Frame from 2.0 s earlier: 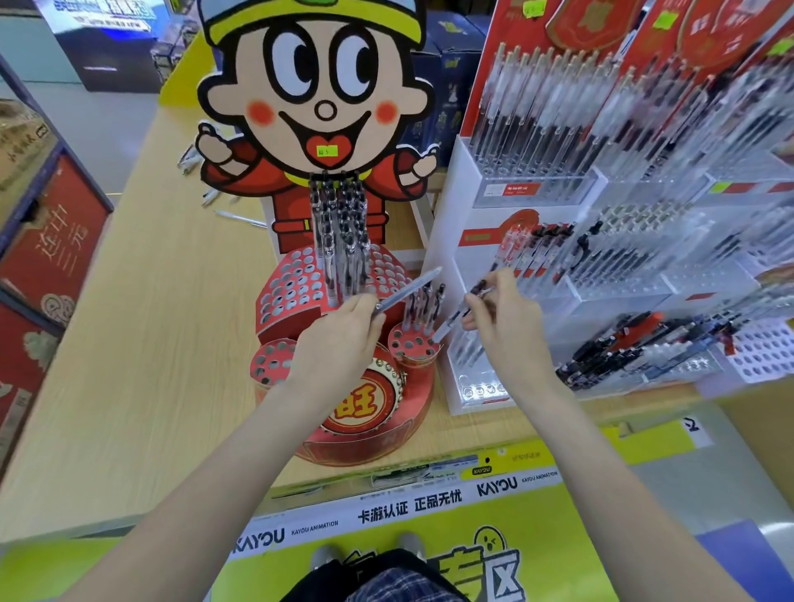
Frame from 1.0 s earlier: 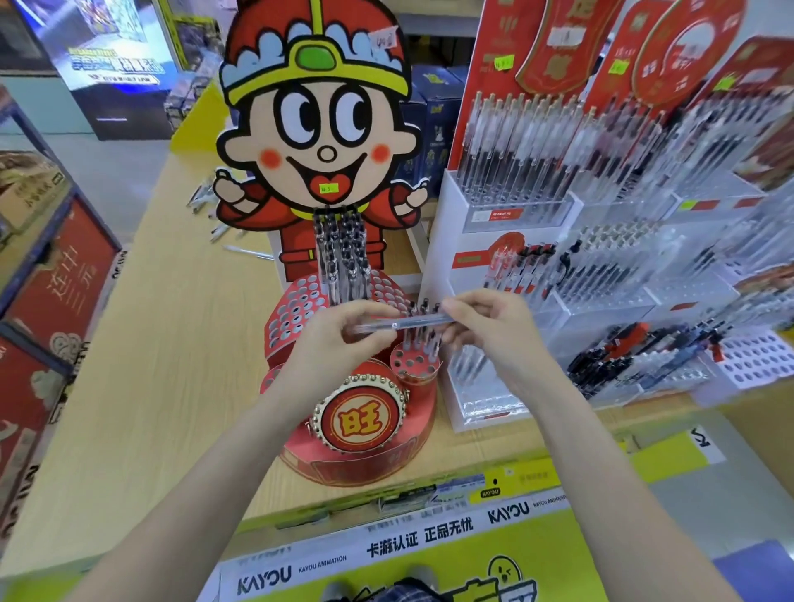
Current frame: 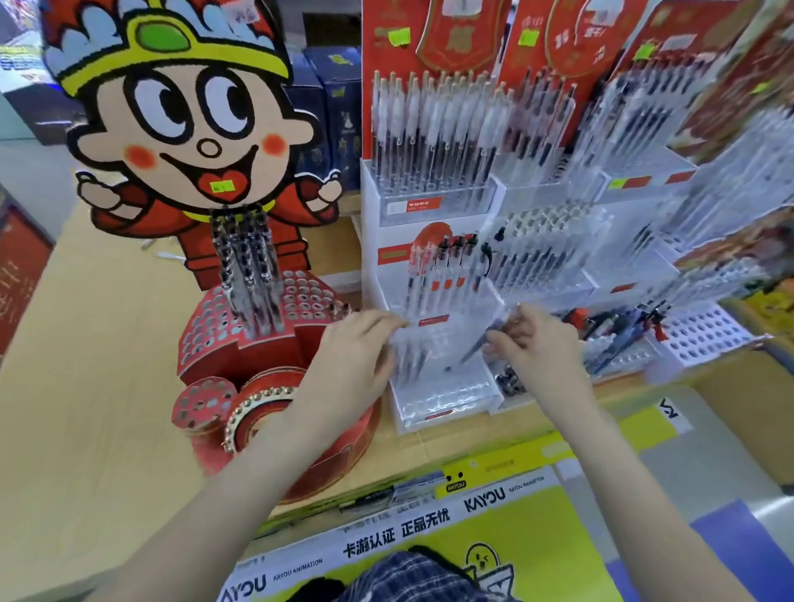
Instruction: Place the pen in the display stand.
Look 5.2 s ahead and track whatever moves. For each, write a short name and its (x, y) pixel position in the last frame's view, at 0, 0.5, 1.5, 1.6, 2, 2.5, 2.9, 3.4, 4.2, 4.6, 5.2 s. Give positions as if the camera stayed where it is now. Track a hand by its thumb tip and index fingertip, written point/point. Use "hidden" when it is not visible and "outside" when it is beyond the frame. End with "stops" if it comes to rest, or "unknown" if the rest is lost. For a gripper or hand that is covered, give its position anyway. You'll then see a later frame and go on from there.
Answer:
translucent grey pen: (479, 344) (446, 345) hidden hidden hidden hidden hidden hidden hidden hidden hidden
bunch of white and black pens: hidden hidden hidden hidden hidden hidden hidden (150, 246) (130, 234) (65, 249) outside
small bunch of white pens: hidden hidden hidden hidden hidden hidden hidden (192, 260) (195, 261) (127, 256) (7, 404)
left hand: (389, 345)/(403, 326) (382, 398)/(398, 357) (286, 394)/(311, 360) (211, 401)/(237, 370) outside (86, 244)/(101, 237) (183, 222)/(186, 210) (125, 279)/(136, 263) (128, 241)/(128, 234) (64, 258)/(62, 250) outside
right hand: (488, 330)/(502, 334) (453, 331)/(459, 334) (425, 364)/(442, 362) (353, 359)/(373, 342) (86, 345)/(97, 330) (184, 261)/(189, 247) (225, 226)/(229, 204) (186, 284)/(190, 272) (183, 267)/(187, 269) (118, 237)/(127, 239) outside

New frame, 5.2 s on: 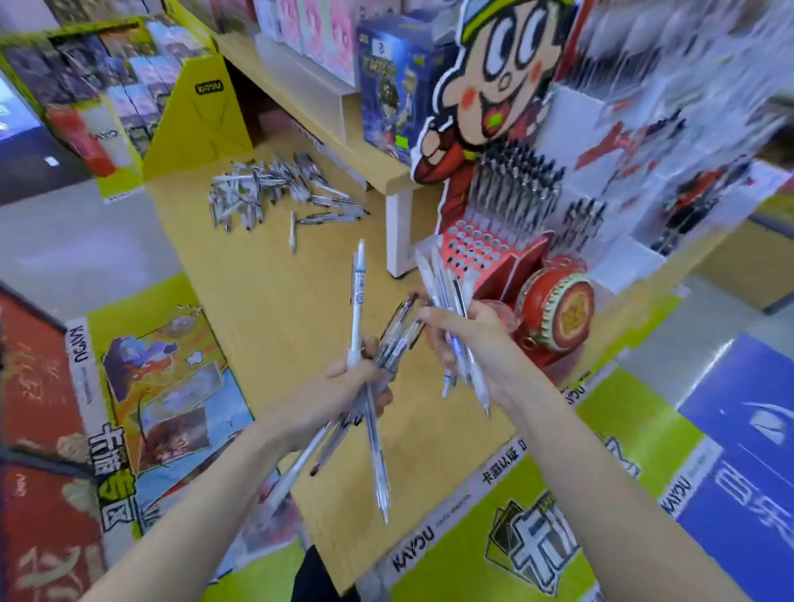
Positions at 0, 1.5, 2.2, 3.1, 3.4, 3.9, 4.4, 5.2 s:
bunch of white and black pens: (370, 366) (696, 122) (570, 224) (560, 216) (553, 221) (584, 197) (567, 190) (567, 214)
small bunch of white pens: (454, 320) (783, 102) (657, 167) (587, 215) (584, 221) (666, 214) (711, 192) (747, 145)
clear pen with black clip: hidden hidden hidden hidden hidden (649, 265) (642, 221) (668, 188)
left hand: (387, 379)/(368, 362) (720, 138)/(716, 103) (586, 237)/(583, 231) (585, 226)/(559, 202) (576, 235)/(564, 227) (613, 192)/(611, 201) (608, 179)/(585, 202) (596, 226)/(585, 217)
right hand: (417, 312)/(413, 309) (761, 66)/(743, 107) (644, 180)/(659, 177) (584, 227)/(600, 223) (582, 230)/(592, 235) (645, 238)/(640, 240) (670, 201)/(680, 212) (703, 150)/(718, 156)

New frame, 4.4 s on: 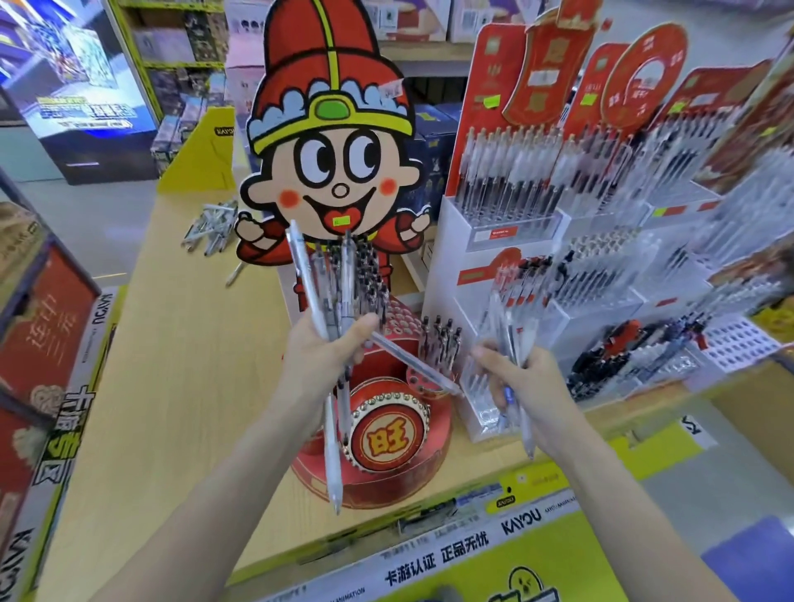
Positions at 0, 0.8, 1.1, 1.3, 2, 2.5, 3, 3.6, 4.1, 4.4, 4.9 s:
bunch of white and black pens: (333, 310) (354, 332) (361, 338) (364, 337) (372, 335) (372, 338) (386, 340) (434, 334) (439, 334) (443, 330) (425, 331)
small bunch of white pens: (511, 354) (552, 315) (499, 330) (479, 329) (475, 345) (502, 352) (563, 306) (555, 343) (542, 355) (554, 370) (511, 336)
clear pen with black clip: (416, 364) (467, 335) (469, 353) (459, 355) (450, 359) hidden hidden hidden hidden hidden hidden
translucent grey pen: hidden hidden hidden hidden hidden hidden (501, 335) (521, 362) (517, 366) hidden hidden
left hand: (378, 311)/(364, 325) (385, 352)/(375, 341) (386, 358)/(371, 334) (390, 358)/(372, 332) (395, 357)/(382, 330) (394, 359)/(380, 330) (408, 362)/(397, 344) (450, 358)/(441, 356) (455, 358)/(446, 359) (463, 351)/(455, 350) (460, 353)/(446, 352)
right hand: (470, 350)/(473, 366) (512, 306)/(521, 318) (485, 331)/(502, 329) (466, 339)/(481, 334) (454, 354)/(468, 363) (466, 355)/(474, 359) (524, 309)/(529, 316) (536, 342)/(544, 355) (520, 356)/(527, 366) (538, 331)/(528, 349) (500, 300)/(492, 301)

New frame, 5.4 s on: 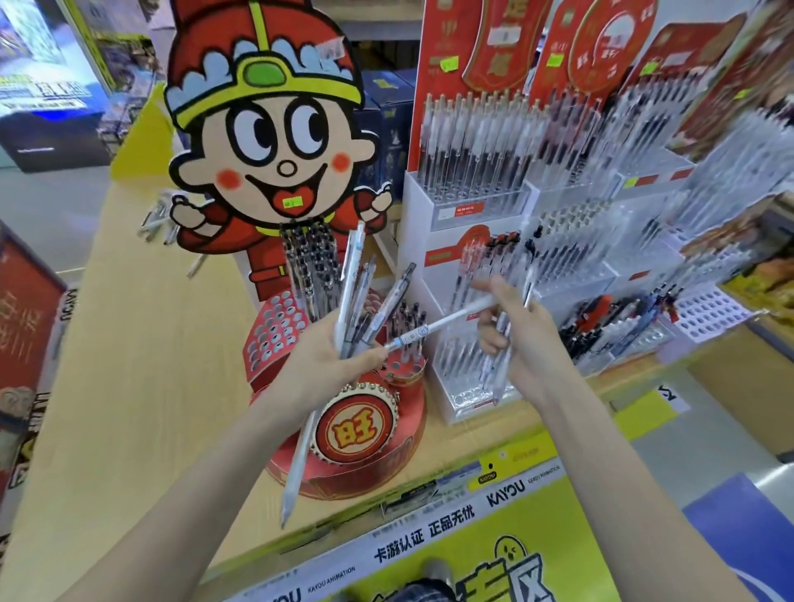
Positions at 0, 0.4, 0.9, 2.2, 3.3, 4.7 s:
bunch of white and black pens: (357, 317) (362, 301) (646, 255) (688, 259) (739, 258) (685, 270)
small bunch of white pens: (511, 329) (522, 366) (719, 309) (720, 274) outside (696, 287)
white pen with printed barrel: (440, 323) (435, 346) (698, 344) hidden hidden hidden
left hand: (389, 346)/(371, 342) (400, 323)/(390, 317) (669, 290)/(658, 285) (703, 276)/(704, 273) (749, 273)/(757, 278) (698, 285)/(688, 286)
right hand: (486, 279)/(471, 293) (471, 370)/(477, 384) (674, 318)/(682, 326) (706, 277)/(706, 283) (774, 233)/(758, 255) (691, 289)/(705, 300)

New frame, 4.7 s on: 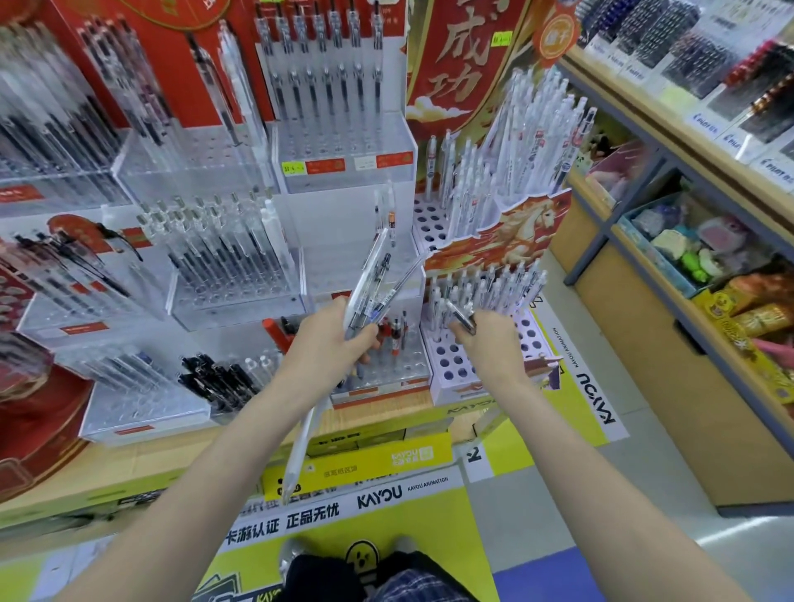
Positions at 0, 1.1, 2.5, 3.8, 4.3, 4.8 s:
bunch of white and black pens: (365, 298) (356, 282) (360, 293) (405, 290) (382, 293) (357, 276)
small bunch of white pens: (460, 315) (457, 311) (489, 322) hidden hidden hidden
translucent pen with blue label: (395, 292) (395, 261) (395, 287) (452, 274) (458, 284) (432, 301)
left hand: (376, 321)/(370, 320) (374, 301)/(372, 310) (380, 315)/(378, 319) (425, 315)/(424, 318) (414, 316)/(416, 304) (395, 280)/(393, 280)
right hand: (453, 317)/(468, 334) (458, 291)/(454, 318) (479, 319)/(484, 317) (543, 278)/(551, 270) (497, 268)/(494, 275) (458, 328)/(467, 317)

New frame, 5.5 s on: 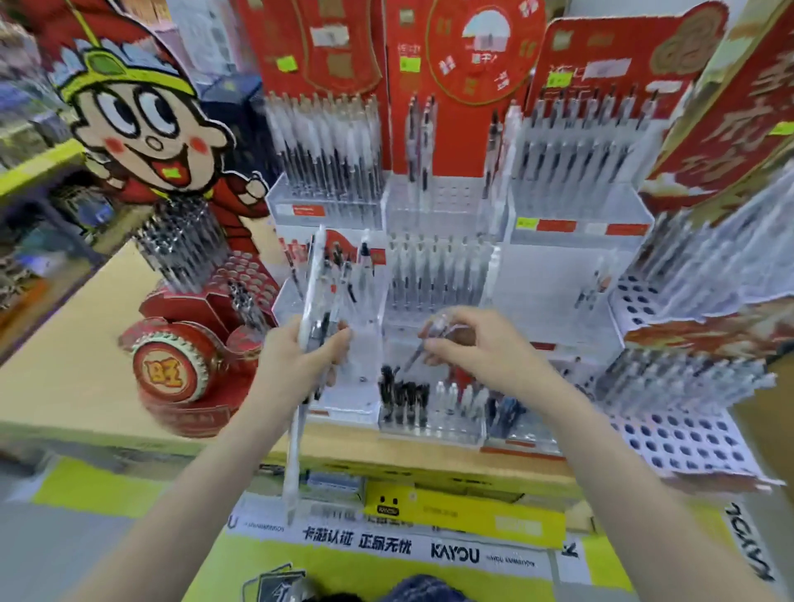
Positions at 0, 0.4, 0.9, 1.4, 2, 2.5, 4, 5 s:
bunch of white and black pens: (314, 317) (243, 317) (228, 320) (235, 336) (214, 342) (127, 345) (293, 356) (580, 387)
translucent pen with blue label: (419, 350) (350, 354) (346, 363) hidden hidden hidden hidden hidden
clear pen with black clip: hidden hidden hidden (263, 326) (265, 316) (241, 318) hidden hidden
long white pen: hidden hidden hidden (245, 310) (235, 311) (144, 311) (446, 370) (677, 393)
left hand: (349, 328)/(341, 340) (261, 339)/(243, 346) (247, 340)/(227, 338) (250, 361)/(249, 356) (235, 343)/(238, 358) (152, 336)/(146, 361) (311, 360)/(284, 376) (599, 396)/(577, 415)
right hand: (425, 342)/(426, 345) (351, 349)/(349, 361) (354, 362)/(349, 370) (267, 311)/(269, 316) (262, 309)/(265, 303) (240, 311)/(245, 322) (478, 364)/(466, 374) (687, 407)/(688, 397)

